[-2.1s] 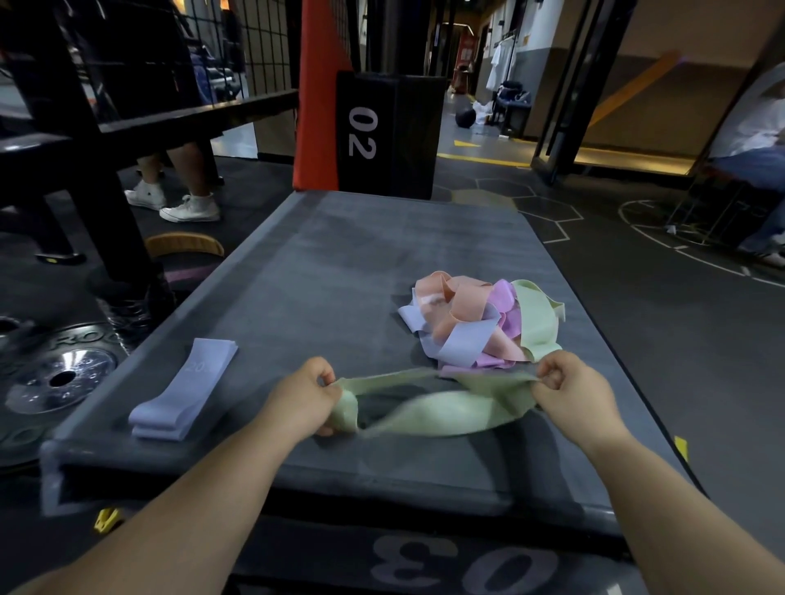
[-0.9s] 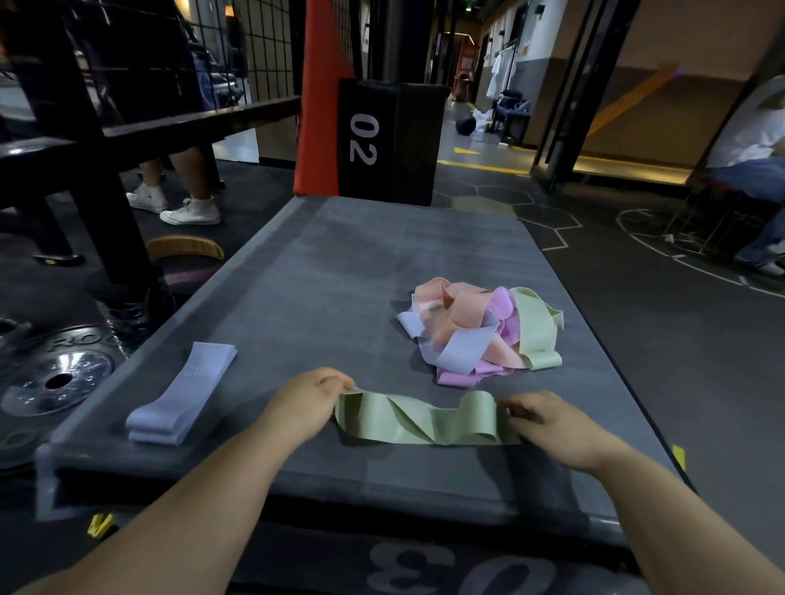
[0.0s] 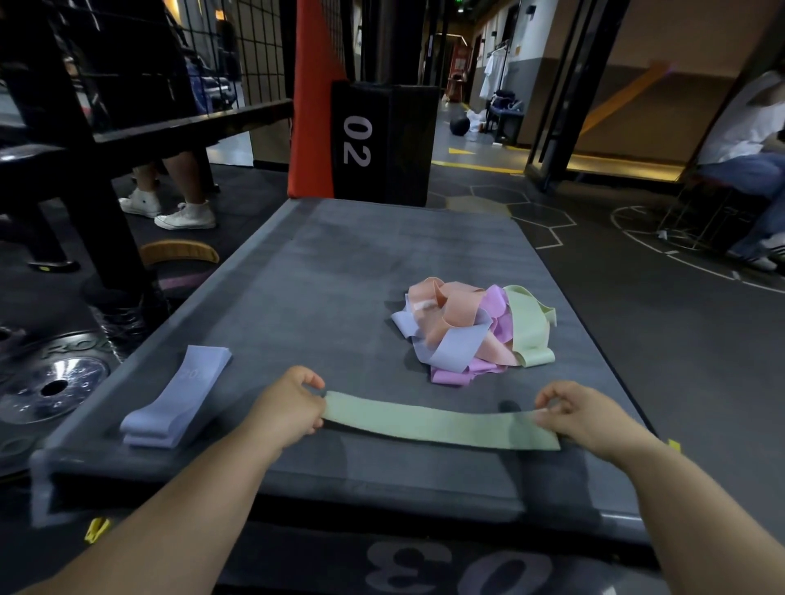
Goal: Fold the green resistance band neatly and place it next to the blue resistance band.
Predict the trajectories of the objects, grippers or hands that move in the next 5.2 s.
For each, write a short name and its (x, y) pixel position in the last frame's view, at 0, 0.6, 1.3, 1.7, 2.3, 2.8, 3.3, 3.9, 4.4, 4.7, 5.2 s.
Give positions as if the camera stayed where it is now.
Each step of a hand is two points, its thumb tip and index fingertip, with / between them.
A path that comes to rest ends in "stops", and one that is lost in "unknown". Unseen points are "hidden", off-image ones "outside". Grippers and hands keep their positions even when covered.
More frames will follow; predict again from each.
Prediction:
green resistance band: (439, 426) (438, 428) (435, 434) (431, 443) (444, 417) (449, 421) (450, 434) (448, 439) (458, 432) (483, 438) (482, 437)
left hand: (316, 403)/(322, 390) (322, 416)/(312, 399) (330, 395)/(325, 378) (427, 418)/(412, 384) (415, 433)/(424, 385) (405, 439)/(408, 392) (404, 451)/(401, 403) (399, 422)/(399, 421) (404, 433)/(402, 425) (443, 451)/(439, 450) (469, 452)/(454, 447)
right hand: (531, 421)/(538, 414) (535, 423)/(536, 409) (503, 415)/(502, 414) (417, 403)/(420, 426) (459, 401)/(461, 406) (488, 408)/(493, 404) (501, 432)/(498, 426) (495, 429)/(498, 422) (501, 408)/(505, 395) (517, 398)/(522, 392) (504, 393)/(497, 388)

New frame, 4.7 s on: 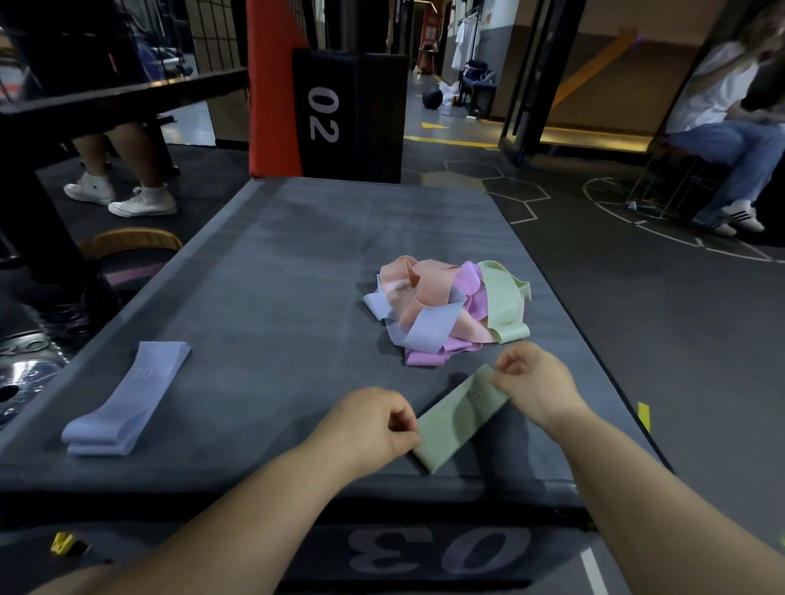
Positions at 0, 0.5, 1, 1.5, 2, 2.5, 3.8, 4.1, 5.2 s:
green resistance band: (459, 418) (458, 417) (456, 424) (458, 420) (459, 420) (458, 419) (457, 416) (458, 412) (390, 409)
left hand: (418, 434)/(414, 433) (445, 434)/(429, 430) (437, 431)/(460, 404) (441, 438)/(455, 394) (448, 443)/(460, 395) (452, 449)/(457, 395) (440, 428)/(416, 421) (442, 431)/(426, 395) (375, 442)/(356, 447)
right hand: (492, 376)/(497, 369) (480, 371)/(473, 366) (458, 395)/(463, 362) (462, 398)/(470, 358) (463, 398)/(469, 360) (463, 396)/(474, 356) (488, 382)/(490, 385) (493, 376)/(497, 378) (419, 371)/(423, 368)

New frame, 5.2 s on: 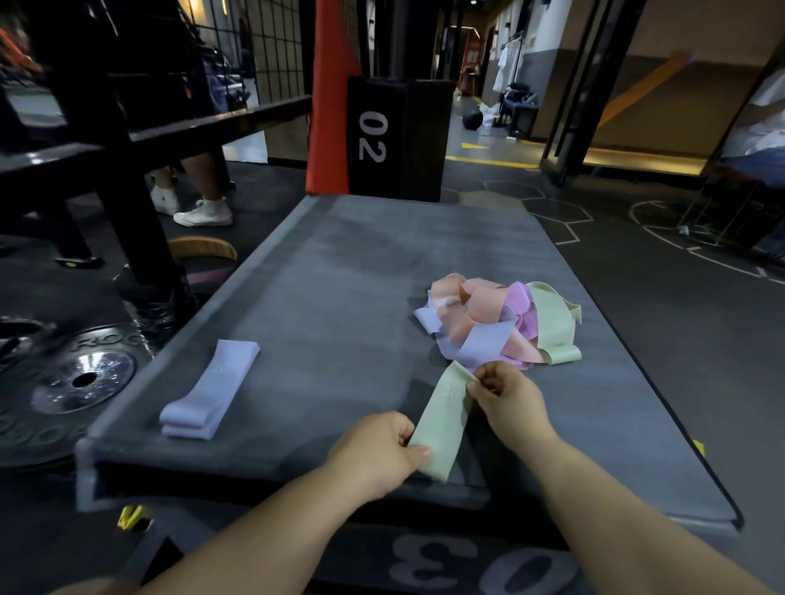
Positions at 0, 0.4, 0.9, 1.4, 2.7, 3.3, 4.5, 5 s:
green resistance band: (444, 420) (390, 412) (319, 401) (278, 394) (269, 391) (264, 395) (267, 387) (267, 388)
left hand: (431, 450)/(413, 452) (366, 434)/(352, 439) (284, 422)/(273, 427) (249, 419)/(239, 426) (261, 449)/(248, 424) (260, 441)/(248, 395) (282, 465)/(277, 438) (282, 465)/(280, 446)
right hand: (470, 385)/(475, 382) (419, 378)/(426, 377) (352, 364)/(353, 361) (308, 355)/(307, 351) (301, 350)/(297, 349) (279, 368)/(279, 344) stops

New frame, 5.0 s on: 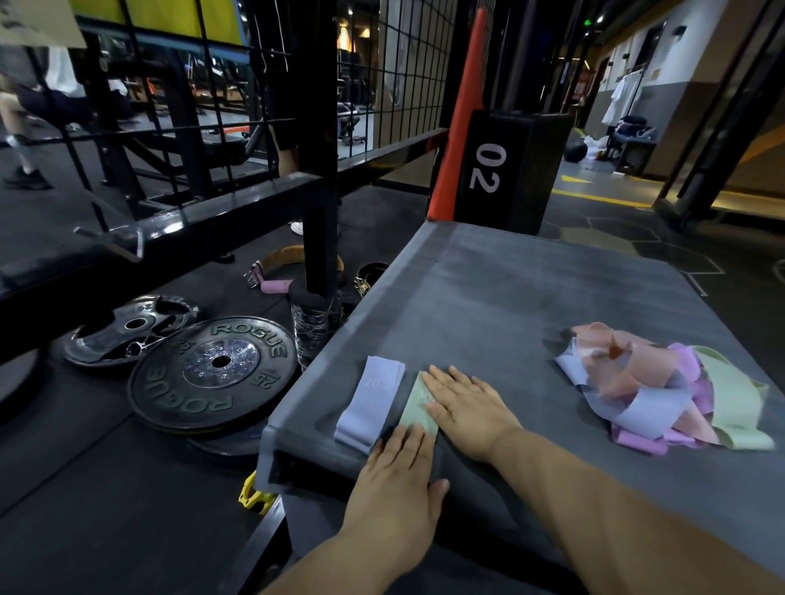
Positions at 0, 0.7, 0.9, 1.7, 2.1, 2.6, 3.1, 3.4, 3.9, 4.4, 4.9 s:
green resistance band: (736, 399) (736, 399) (736, 399) (736, 399) (738, 397) (759, 401) (731, 486) (652, 493) (622, 484) (614, 487) (637, 479)
left hand: (441, 495)/(425, 472) (482, 460)/(451, 405) (520, 448)/(488, 411) (649, 416)/(625, 390) (725, 433)/(711, 409) (740, 440)/(724, 434) (674, 472)/(666, 455) (578, 474)/(577, 460) (550, 459)/(551, 459) (548, 451)/(549, 455) (526, 451)/(539, 445)
right hand: (430, 398)/(423, 369) (481, 419)/(471, 391) (563, 464)/(551, 441) (699, 440)/(690, 413) (740, 449)/(751, 422) (756, 454)/(756, 438) outside outside/(778, 480) (743, 458)/(715, 442) (727, 479)/(709, 468) outside/(757, 481)

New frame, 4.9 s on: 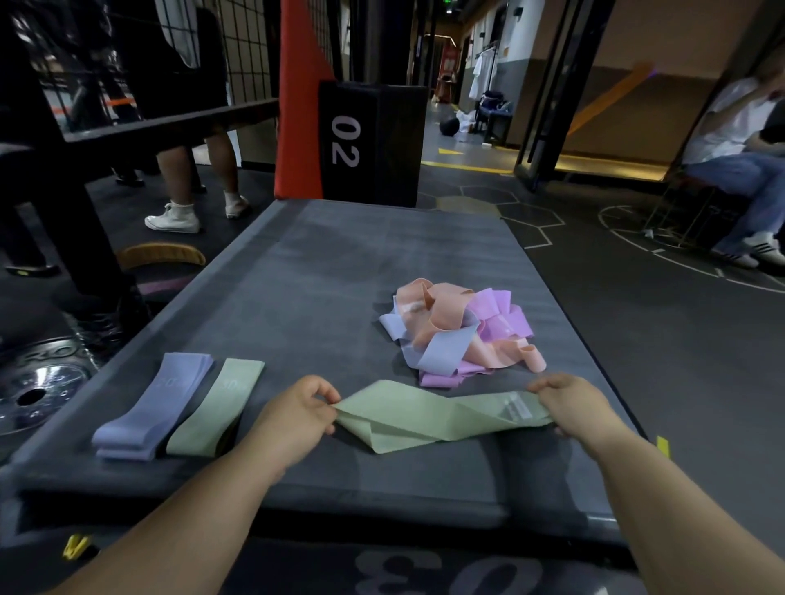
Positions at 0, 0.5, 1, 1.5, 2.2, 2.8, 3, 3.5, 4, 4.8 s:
green resistance band: (435, 415) (446, 392) (453, 424) (444, 440) (449, 438) (446, 417) (446, 404) (421, 422) (427, 434) (435, 422)
left hand: (328, 415)/(338, 407) (330, 400)/(342, 388) (361, 398)/(333, 420) (375, 436)/(358, 414) (352, 449)/(344, 442) (333, 408)/(340, 404) (351, 376)/(337, 393) (325, 412)/(309, 404) (336, 402)/(342, 349) (402, 428)/(405, 371)
right hand: (549, 394)/(525, 391) (558, 384)/(536, 367) (541, 407)/(523, 393) (538, 415)/(533, 396) (551, 420)/(548, 415) (544, 412)/(547, 411) (542, 401)/(540, 398) (525, 429)/(531, 420) (521, 436)/(520, 420) (442, 410)/(446, 397)

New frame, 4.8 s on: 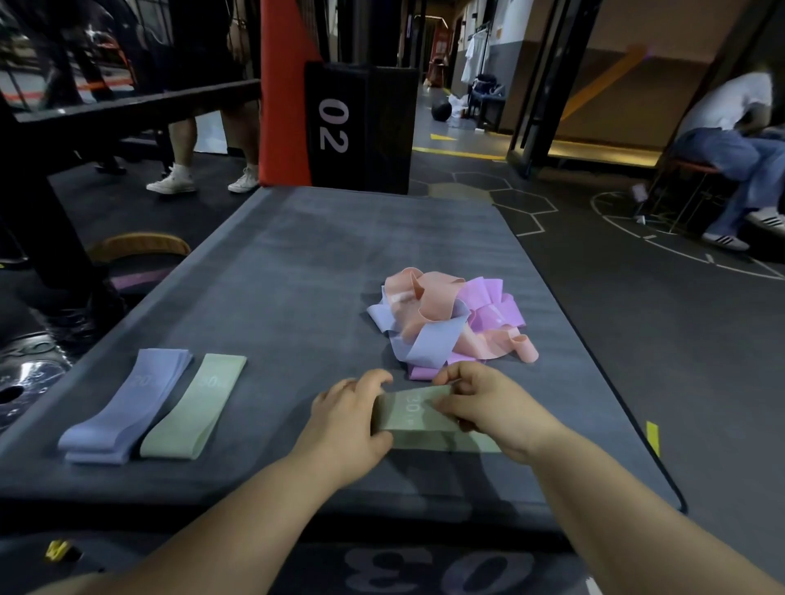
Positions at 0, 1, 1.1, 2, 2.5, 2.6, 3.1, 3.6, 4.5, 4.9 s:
green resistance band: (423, 416) (443, 435) (442, 435) (436, 442) (449, 430) stops
left hand: (389, 423)/(392, 364) (402, 451)/(393, 409) (404, 454)/(391, 411) (388, 427)/(382, 418) (417, 440)/(403, 434) (422, 441)/(410, 430) (428, 441)/(443, 420) (429, 446)/(440, 404) (425, 447)/(411, 447) (423, 445)/(408, 417)
right hand: (430, 404)/(434, 391) (481, 420)/(486, 408) (481, 419)/(485, 408) (483, 432)/(485, 413) (488, 394)/(485, 372) (486, 391)/(479, 374) (466, 405)/(464, 388) (462, 409)/(469, 371) (486, 401)/(480, 394) (482, 396)/(496, 400)

